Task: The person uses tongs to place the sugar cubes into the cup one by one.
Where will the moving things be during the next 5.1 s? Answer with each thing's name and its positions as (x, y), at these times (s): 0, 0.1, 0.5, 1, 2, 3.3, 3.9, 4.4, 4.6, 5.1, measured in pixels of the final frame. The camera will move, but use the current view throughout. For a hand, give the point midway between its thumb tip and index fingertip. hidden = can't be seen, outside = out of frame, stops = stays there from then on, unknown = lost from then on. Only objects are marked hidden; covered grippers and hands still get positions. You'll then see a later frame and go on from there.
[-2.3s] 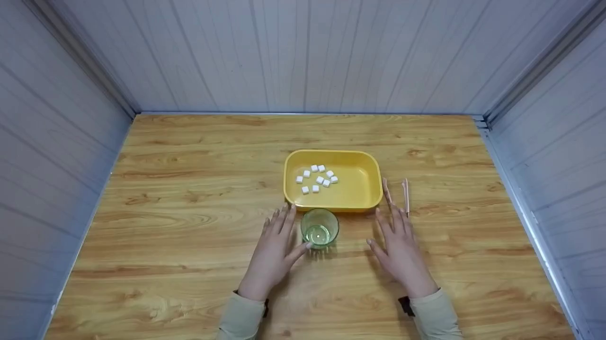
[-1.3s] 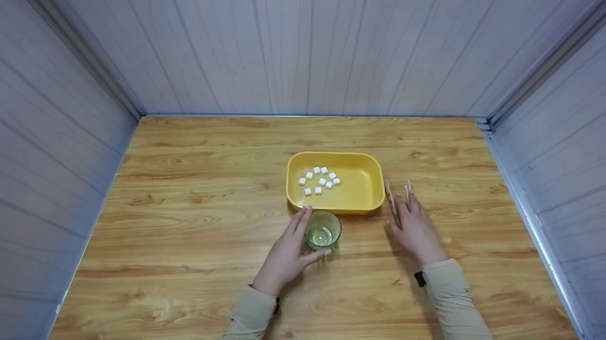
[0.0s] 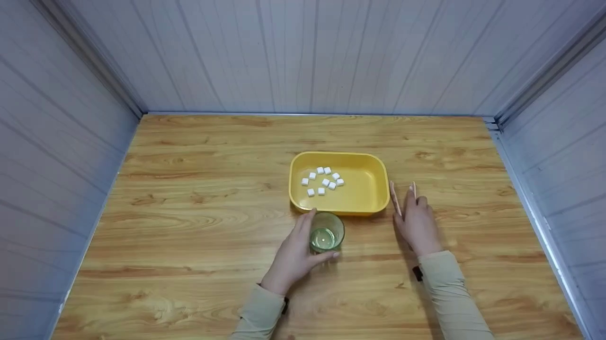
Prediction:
pink tongs: (406, 208) (406, 208) (407, 210) (415, 211) (432, 205) (407, 188) (395, 180) (386, 181) (385, 179) (382, 178)
right hand: (400, 199) (399, 198) (402, 200) (406, 204) (423, 198) (396, 185) (385, 176) (375, 178) (372, 178) (369, 177)

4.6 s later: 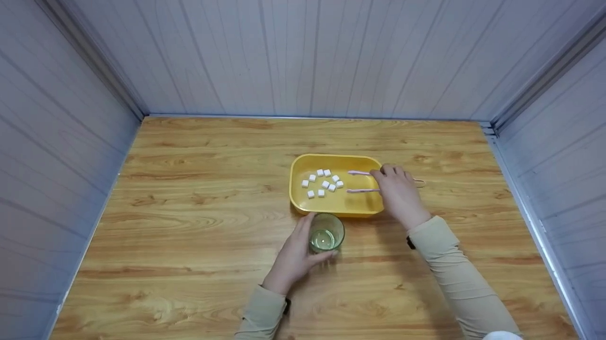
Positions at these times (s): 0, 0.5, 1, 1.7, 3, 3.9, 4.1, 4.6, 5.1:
pink tongs: (384, 181) (381, 180) (376, 179) (371, 180) (371, 181) (372, 181) (374, 182) (380, 181) (380, 184)

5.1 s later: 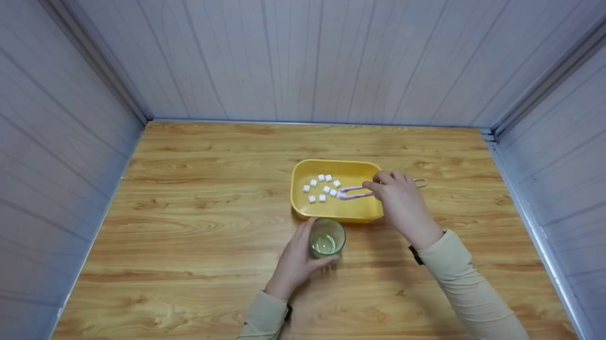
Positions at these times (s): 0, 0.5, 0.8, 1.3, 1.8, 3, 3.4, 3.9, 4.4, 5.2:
pink tongs: (381, 189) (371, 204) (368, 211) (362, 217) (362, 219) (362, 219) (364, 215) (368, 201) (372, 187) (369, 180)
white sugar cube: (341, 195) (334, 213) (333, 221) (329, 228) (329, 230) (322, 245) stops
right hand: (367, 190) (364, 206) (360, 212) (354, 218) (354, 220) (352, 221) (359, 215) (363, 203) (363, 189) (360, 179)

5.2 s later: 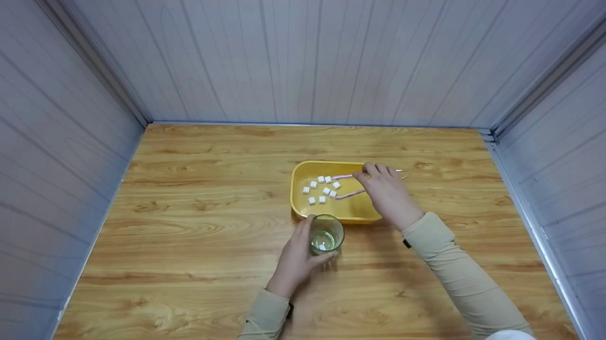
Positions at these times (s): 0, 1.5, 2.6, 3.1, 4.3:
right hand: (360, 180) (351, 186) (349, 186) (351, 189) (360, 190)

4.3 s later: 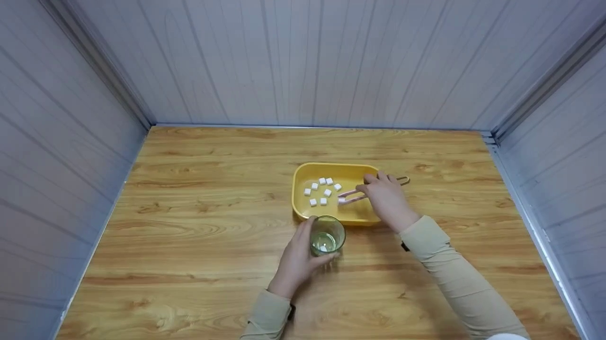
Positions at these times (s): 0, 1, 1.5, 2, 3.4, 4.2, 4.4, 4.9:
pink tongs: (373, 190) (373, 207) (366, 217) (369, 219) (371, 220) (368, 218) (368, 217) (372, 210)
white sugar cube: (342, 200) (338, 219) (333, 230) (335, 231) (331, 240) stops
right hand: (361, 192) (363, 209) (357, 219) (357, 223) (359, 220) (357, 219) (358, 217) (362, 211)

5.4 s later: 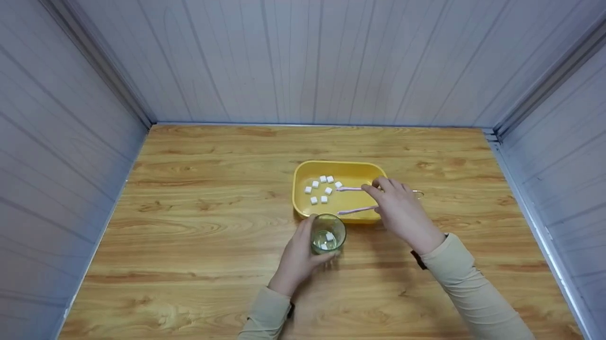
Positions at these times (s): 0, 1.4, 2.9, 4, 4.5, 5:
pink tongs: (378, 196) (377, 182) (369, 182) stops
right hand: (366, 197) (364, 183) (357, 182) stops

